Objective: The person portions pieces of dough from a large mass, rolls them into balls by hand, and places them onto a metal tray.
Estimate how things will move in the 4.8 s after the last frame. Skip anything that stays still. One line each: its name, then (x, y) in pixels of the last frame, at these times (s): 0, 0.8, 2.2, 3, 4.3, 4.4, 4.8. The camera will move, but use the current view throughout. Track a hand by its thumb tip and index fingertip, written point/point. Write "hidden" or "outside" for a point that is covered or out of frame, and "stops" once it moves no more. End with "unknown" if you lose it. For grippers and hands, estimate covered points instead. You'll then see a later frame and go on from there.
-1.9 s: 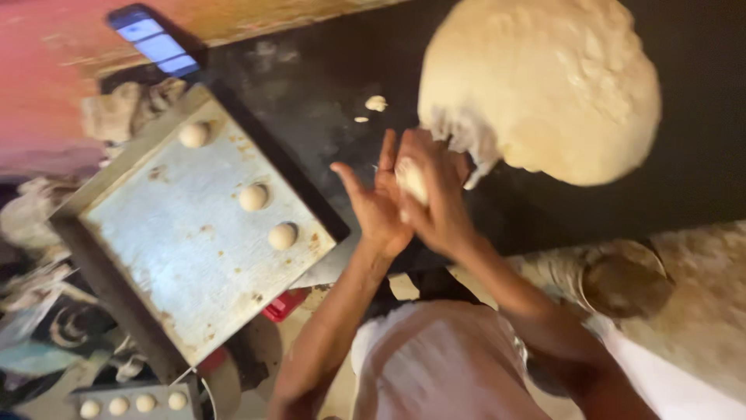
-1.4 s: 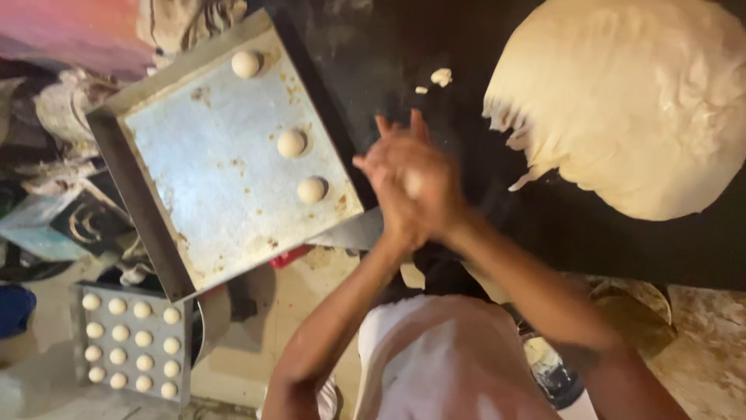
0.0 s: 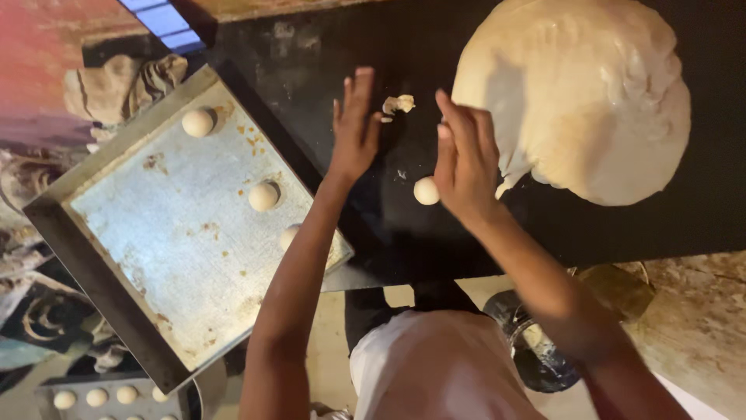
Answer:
small dough ball: (427, 190) hidden (398, 236) (422, 228) (245, 269) (231, 266) (178, 255)
left hand: (378, 121)/(374, 78) (314, 221)/(290, 193) (294, 210)/(320, 151) (394, 188)/(428, 153) (178, 256)/(200, 208) (148, 273)/(155, 232) (129, 265)/(122, 222)
right hand: (435, 143)/(442, 111) (395, 172)/(400, 171) (382, 232)/(383, 227) (417, 207)/(421, 203) (202, 354)/(209, 350) (164, 367)/(174, 360) (140, 350)/(126, 339)

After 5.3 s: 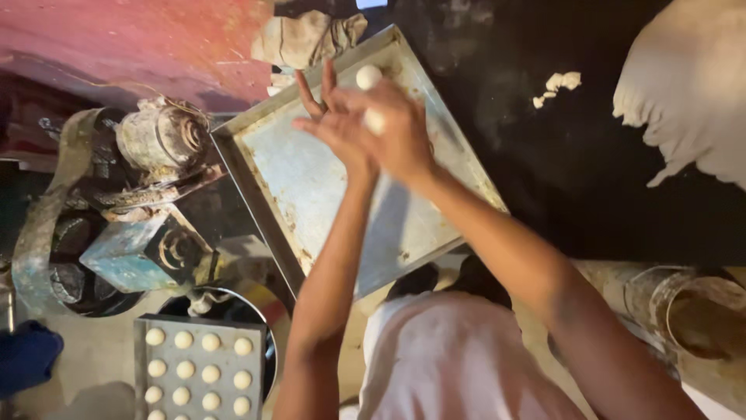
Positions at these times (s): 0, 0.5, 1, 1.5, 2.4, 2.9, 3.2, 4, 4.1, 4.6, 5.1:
small dough ball: (374, 120) (407, 129) (423, 129) stops
small dough ball: hidden hidden hidden hidden (717, 209) (663, 193) (657, 190) (645, 184) (645, 187) (597, 197) (591, 197)
left hand: (298, 132)/(311, 87) (404, 143)/(420, 111) (456, 181)/(459, 153) (484, 187)/(471, 156) (617, 150)/(690, 132) (571, 108)/(573, 65) (555, 151)/(542, 130) (569, 122)/(594, 88) (577, 111)/(602, 80) (562, 128)/(599, 96) (547, 175)/(551, 155)
right hand: (350, 138)/(362, 118) (449, 222)/(447, 193) (490, 235)/(500, 193) (644, 134)/(671, 111) (680, 198)/(693, 168) (618, 191)/(629, 169) (581, 171)/(583, 155) (638, 165)/(642, 162) (662, 142)/(667, 127) (577, 184)/(585, 176) (581, 194)/(593, 182)

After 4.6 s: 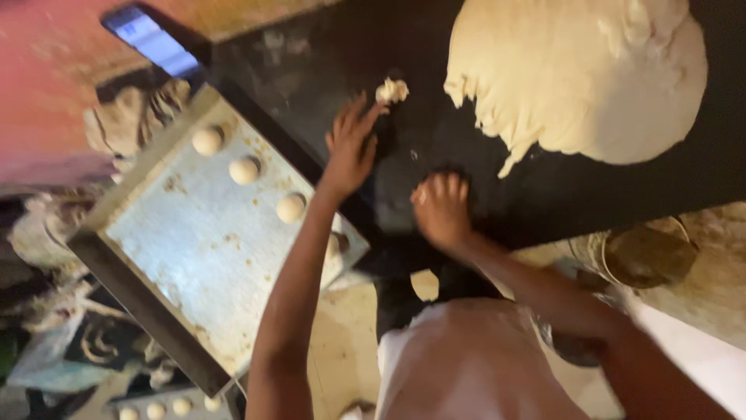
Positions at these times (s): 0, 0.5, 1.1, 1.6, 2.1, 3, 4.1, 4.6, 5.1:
small dough ball: (429, 197) (413, 205) (429, 191) (443, 179) (417, 185) (318, 371) (382, 237) (422, 233) (458, 229)
left hand: (368, 146)/(383, 110) (356, 204)/(354, 183) (412, 194)/(426, 154) (392, 140)/(408, 102) (354, 220)/(343, 200) (240, 323)/(267, 260) (279, 277)/(274, 255) (425, 219)/(404, 182) (417, 187)/(416, 162)
right hand: (408, 191)/(413, 180) (408, 202)/(413, 188) (424, 195)/(426, 194) (446, 151)/(450, 147) (403, 164)/(400, 145) (292, 370)/(296, 346) (390, 249)/(383, 228) (410, 219)/(404, 209) (447, 217)/(452, 209)

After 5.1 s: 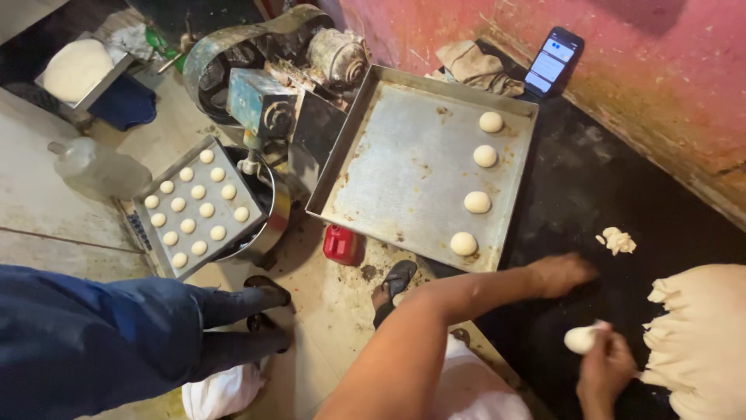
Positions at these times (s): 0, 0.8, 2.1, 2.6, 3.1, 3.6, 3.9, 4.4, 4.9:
small dough ball: (582, 339) (573, 350) (625, 412) (658, 336) (574, 319) (572, 312) (572, 308) (561, 315) (553, 252)
left hand: (579, 285)/(605, 275) (376, 70)/(383, 59) (715, 327)/outside (688, 295)/(725, 305) (622, 225)/(684, 240) (613, 244)/(617, 228) (575, 243)/(577, 228) (597, 263)/(610, 272) (562, 203)/(617, 213)
right hand: (587, 323)/(593, 326) (565, 333)/(574, 327) outside (706, 377)/(715, 379) (641, 312)/(650, 315) (686, 282)/(733, 274) (651, 314)/(619, 298) (622, 318)/(644, 316) (591, 253)/(598, 251)

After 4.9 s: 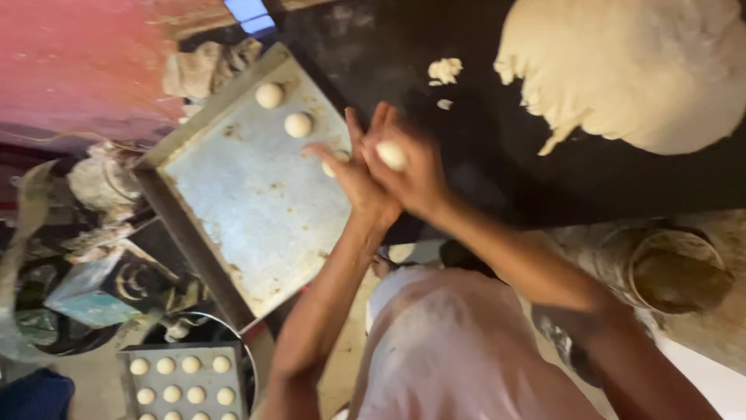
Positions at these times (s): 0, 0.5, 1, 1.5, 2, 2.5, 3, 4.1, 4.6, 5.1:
small dough ball: (392, 155) (325, 204) (321, 216) stops
small dough ball: hidden hidden hidden hidden hidden hidden hidden hidden (501, 99) (484, 130)
left hand: (317, 159)/(364, 112) (211, 213)/(255, 151) (280, 216)/(273, 196) (341, 241)/(331, 211) (262, 390)/(271, 393) (186, 415)/(179, 416) (437, 214)/(445, 175) (509, 114)/(547, 107) (436, 96)/(470, 57) (359, 85)/(385, 29)
right hand: (364, 172)/(367, 165) (264, 231)/(262, 223) (326, 186)/(326, 180) (421, 177)/(418, 175) (400, 161)/(398, 160) (440, 155)/(438, 151) (470, 113)/(487, 133) (533, 147)/(527, 130) (499, 115)/(514, 81) (469, 136)/(473, 129)

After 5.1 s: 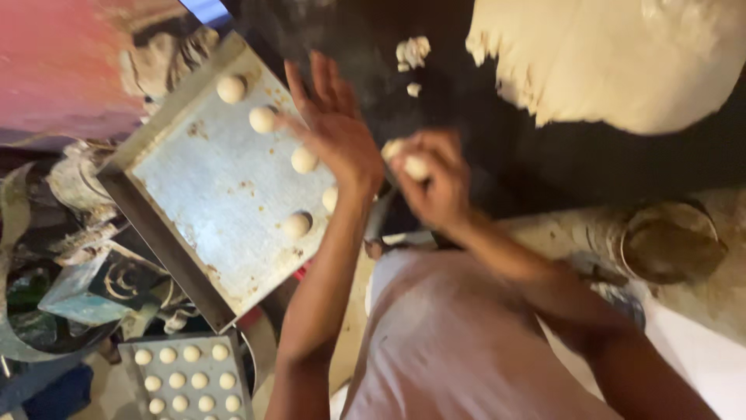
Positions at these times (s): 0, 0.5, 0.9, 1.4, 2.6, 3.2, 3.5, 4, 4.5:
small dough ball: (411, 163) (432, 165) (443, 165) (426, 148) (406, 146) (421, 171) (434, 169) (288, 217) (195, 279)
left hand: (281, 129)/(301, 68) (402, 127)/(391, 92) (406, 106)/(413, 65) (369, 121)/(367, 97) (380, 176)/(377, 159) (401, 182)/(399, 140) (399, 192)/(400, 152) (242, 217)/(297, 174) (120, 255)/(136, 195)
right hand: (397, 171)/(399, 165) (416, 131)/(410, 125) (438, 151)/(447, 152) (402, 94)/(421, 72) (400, 160)/(402, 134) (408, 171)/(406, 159) (435, 156)/(442, 154) (263, 232)/(265, 217) (164, 274)/(165, 270)

